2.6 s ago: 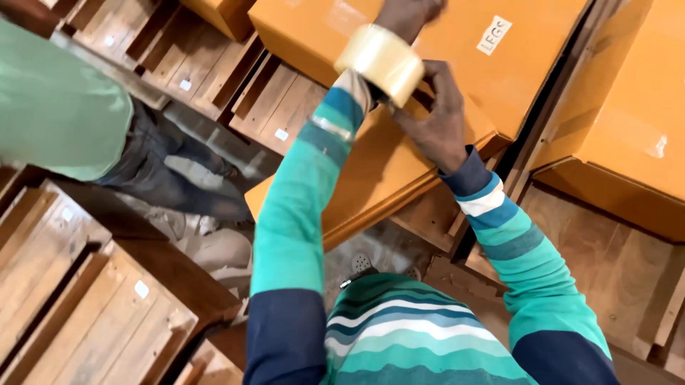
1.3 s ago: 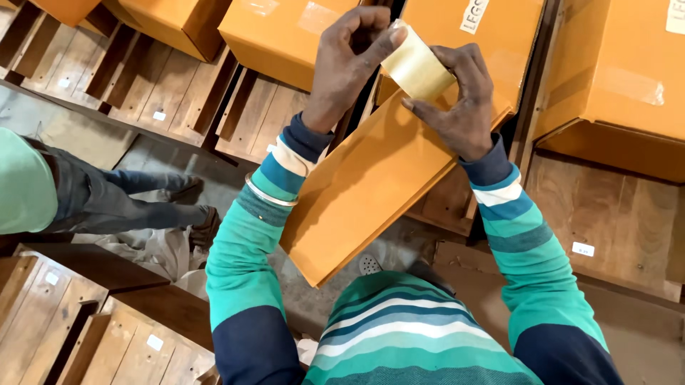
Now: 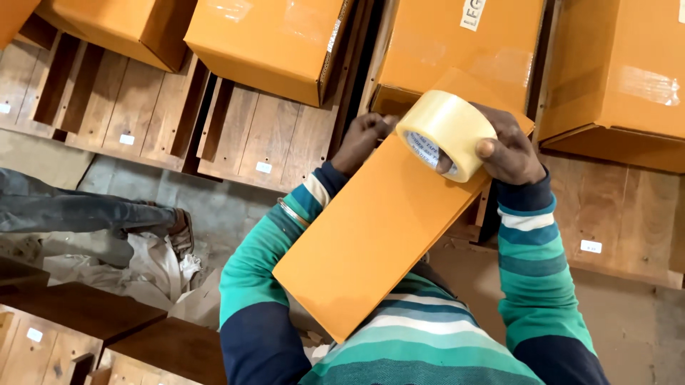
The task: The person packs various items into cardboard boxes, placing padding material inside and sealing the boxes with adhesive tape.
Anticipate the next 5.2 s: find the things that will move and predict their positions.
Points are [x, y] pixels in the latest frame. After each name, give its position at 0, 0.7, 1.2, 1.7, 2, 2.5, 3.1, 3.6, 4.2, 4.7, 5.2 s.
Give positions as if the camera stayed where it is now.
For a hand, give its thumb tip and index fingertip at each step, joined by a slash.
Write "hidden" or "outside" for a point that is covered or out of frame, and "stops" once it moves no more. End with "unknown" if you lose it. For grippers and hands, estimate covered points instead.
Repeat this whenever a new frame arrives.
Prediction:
roll of clear tape: [446, 135] [442, 141] [448, 148] [526, 200] [526, 248] [519, 236] [464, 217] [511, 221] [542, 208] [540, 224] [563, 379]
narrow orange cardboard box: [391, 214] [383, 216] [427, 244] [402, 212] [404, 228] [461, 235] [394, 187] [389, 174] [437, 203] [434, 221] [591, 376]
left hand: [388, 118]/[387, 129] [396, 149]/[414, 153] [475, 289]/[459, 235] [470, 190]/[459, 167] [459, 209]/[440, 187] [538, 227]/[550, 218] [480, 181]/[477, 182] [468, 179]/[464, 183] [474, 131]/[446, 114] [450, 168]/[409, 104] [539, 346]/[525, 325]
right hand: [484, 149]/[445, 126] [461, 157]/[437, 135] [464, 152]/[464, 110] [549, 189]/[539, 180] [525, 230]/[515, 225] [509, 206]/[503, 199] [457, 199]/[458, 185] [485, 226]/[488, 223] [534, 215]/[538, 197] [535, 234]/[541, 210] outside/[603, 308]

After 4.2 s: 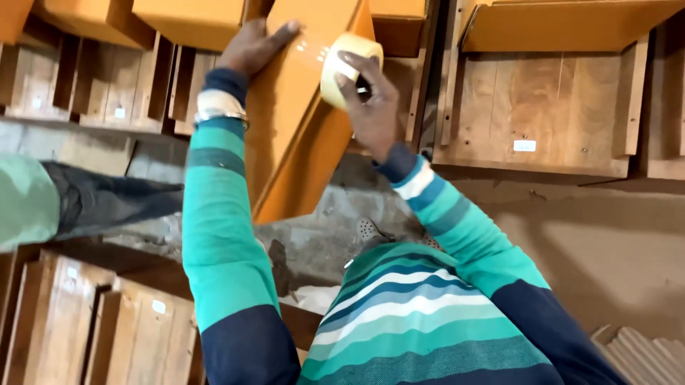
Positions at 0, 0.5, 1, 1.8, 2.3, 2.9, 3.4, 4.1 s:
roll of clear tape: [350, 71] [384, 95] [292, 181] [283, 238] [265, 229] [344, 253] [354, 235] [373, 222]
narrow orange cardboard box: [300, 107] [282, 117] [296, 165] [327, 130] [248, 168] [287, 173] [313, 194] [325, 159]
left hand: [297, 24]/[282, 20] [261, 59]/[220, 13] [255, 154]/[256, 144] [251, 176]/[237, 158] [233, 190]/[244, 177] [266, 246]/[271, 226] [328, 253]/[327, 236] [351, 200]/[352, 198]
right hand: [342, 78]/[345, 61] [379, 105]/[383, 82] [284, 199]/[281, 100] [301, 264]/[285, 224] [278, 255]/[271, 208] [339, 252]/[338, 247] [333, 220]/[333, 215] [353, 212]/[351, 186]

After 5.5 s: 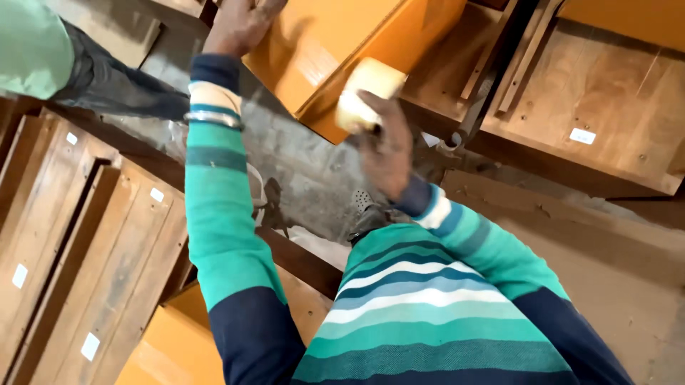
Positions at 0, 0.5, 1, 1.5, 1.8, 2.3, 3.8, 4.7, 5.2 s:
roll of clear tape: [369, 96] [344, 129] [402, 97] [386, 69] [324, 102] [274, 162] [294, 191] [293, 160] [222, 94]
narrow orange cardboard box: hidden [322, 40] outside outside [228, 56] [23, 327] outside outside hidden
right hand: [359, 123]/[365, 98] [350, 113]/[366, 101] [399, 97]/[412, 83] [388, 64]/[393, 42] [328, 99]/[323, 84] [275, 162]/[267, 145] [299, 205]/[293, 185] [322, 145]/[325, 116] [335, 85]/[352, 16]

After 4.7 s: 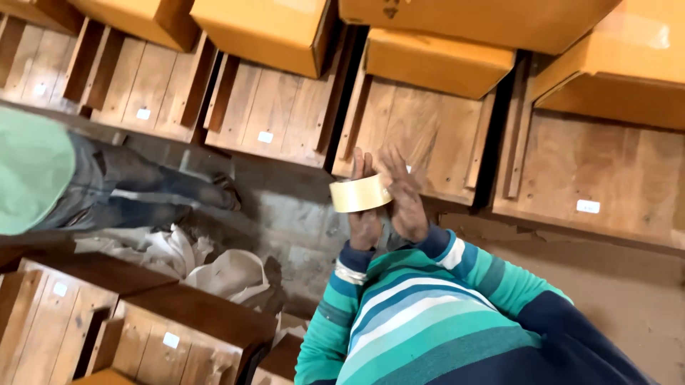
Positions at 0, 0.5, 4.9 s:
roll of clear tape: [361, 194] [301, 133] outside
orange cardboard box with flaps: [482, 19] [425, 3] outside
left hand: [377, 187]/[363, 158] [330, 26]/outside outside
right hand: [389, 179]/[387, 153] [412, 125]/[437, 69] unknown

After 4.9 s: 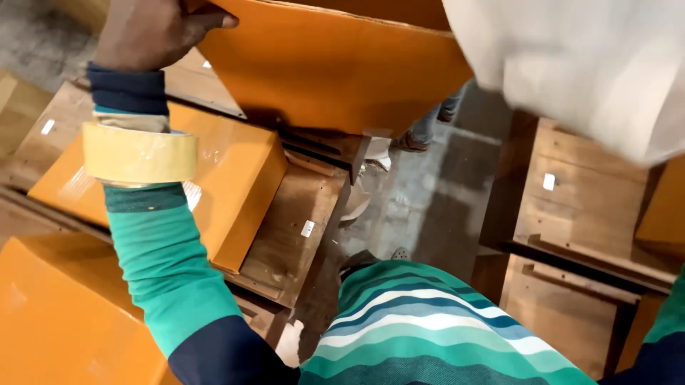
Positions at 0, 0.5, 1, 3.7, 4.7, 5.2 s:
roll of clear tape: [140, 153] [168, 170] [163, 177] [87, 298] [140, 320] [144, 327]
orange cardboard box with flaps: [337, 64] [367, 81] [359, 66] [161, 170] [174, 204] [208, 191]
white foam-wrapped item: hidden hidden [351, 17] [55, 176] stops
left hand: [225, 27]/[210, 9] [255, 50]/[233, 32] [255, 65]/[230, 47] [15, 192]/[37, 149] [193, 191]/[182, 160] [217, 203]/[215, 169]

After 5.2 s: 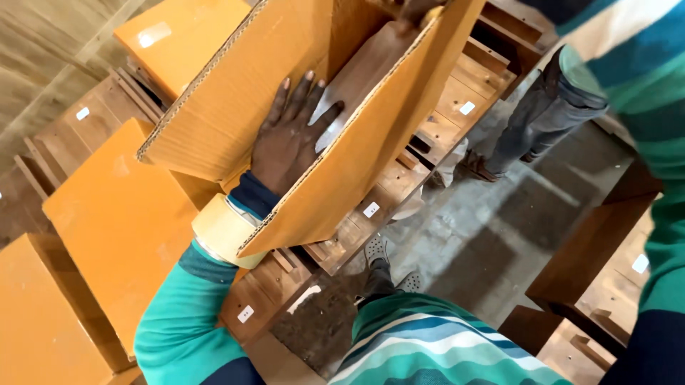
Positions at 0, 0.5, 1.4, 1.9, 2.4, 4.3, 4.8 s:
roll of clear tape: [229, 232] [239, 234] [240, 288] [242, 301] [238, 303] outside outside
orange cardboard box with flaps: [326, 123] [333, 115] [316, 135] [323, 134] [335, 130] [357, 162] [347, 159]
left hand: [332, 138]/[340, 104] [343, 146]/[332, 115] [161, 203]/[164, 172] [335, 193]/[282, 130] [337, 194]/[285, 137] outside outside

